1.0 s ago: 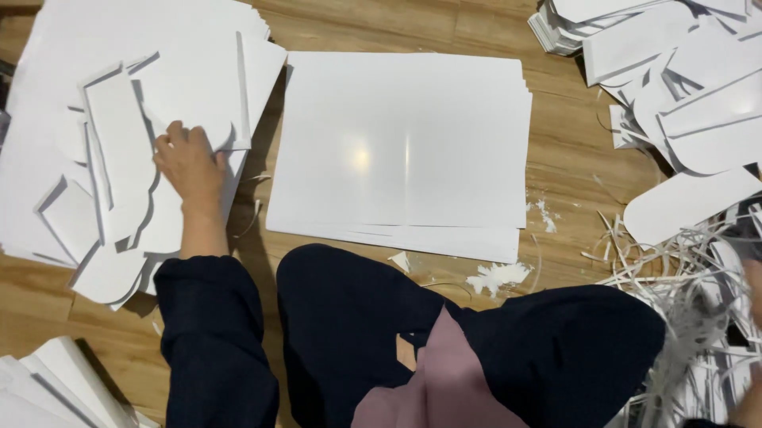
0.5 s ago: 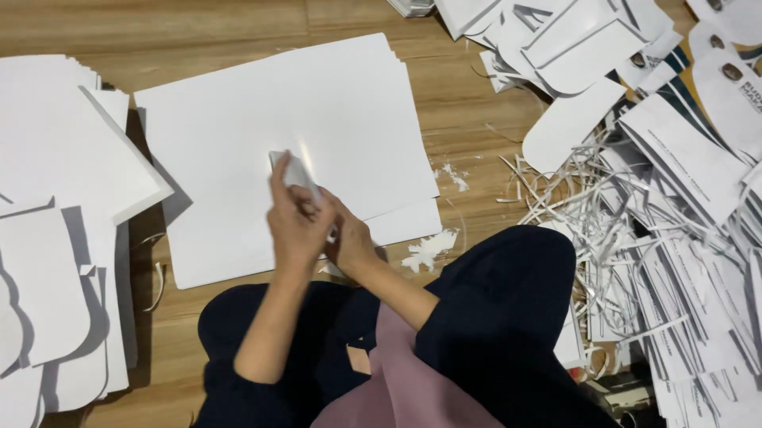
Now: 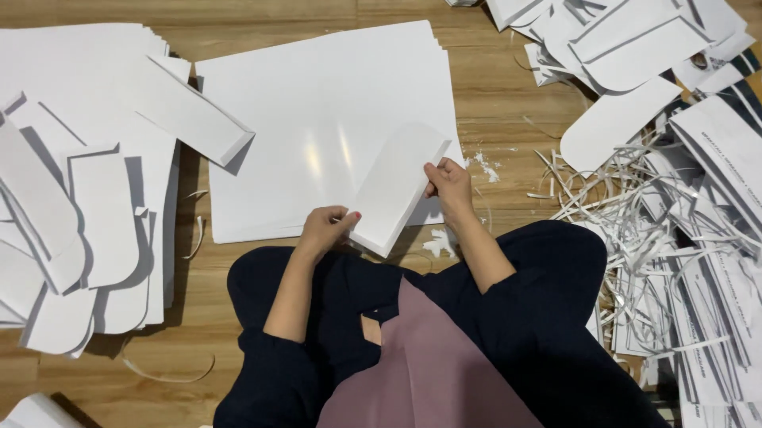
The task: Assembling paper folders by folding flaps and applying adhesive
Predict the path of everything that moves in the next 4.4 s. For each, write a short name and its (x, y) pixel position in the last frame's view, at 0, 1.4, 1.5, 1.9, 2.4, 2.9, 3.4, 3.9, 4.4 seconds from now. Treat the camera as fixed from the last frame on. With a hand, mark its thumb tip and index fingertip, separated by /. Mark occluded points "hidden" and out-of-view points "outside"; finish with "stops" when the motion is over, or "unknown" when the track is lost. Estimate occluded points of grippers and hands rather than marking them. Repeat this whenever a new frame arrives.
white paper pocket flap with rounded corner: (399, 188) (330, 172) (328, 173) (325, 175) (321, 177) (320, 176) (322, 178) (355, 158) (351, 171)
thin white adhesive backing strip: hidden hidden hidden hidden hidden hidden hidden (536, 139) (703, 254)
left hand: (362, 216)/(352, 212) (340, 212)/(340, 214) (339, 212)/(340, 214) (340, 212)/(341, 213) (339, 212)/(339, 214) (340, 212)/(341, 214) (342, 212)/(343, 215) (334, 209)/(333, 210) (348, 204)/(341, 193)
right hand: (428, 166)/(430, 163) (345, 228)/(346, 225) (343, 227)/(345, 224) (344, 229)/(345, 227) (344, 232)/(346, 228) (345, 230)/(346, 226) (344, 227)/(348, 225) (550, 148)/(545, 148) (696, 231)/(695, 229)

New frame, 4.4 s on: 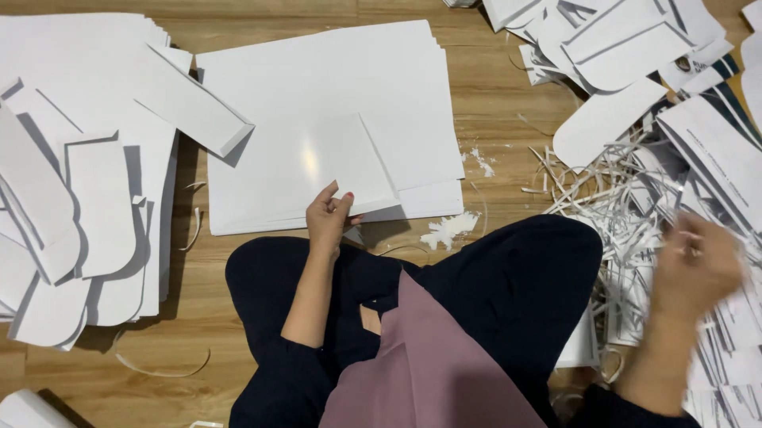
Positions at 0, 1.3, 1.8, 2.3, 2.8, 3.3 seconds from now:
white paper pocket flap with rounded corner: (351, 164) (394, 156) (390, 165) stops
right hand: (682, 220)/(681, 218) (450, 159)/(453, 158) (448, 170)/(449, 167) stops

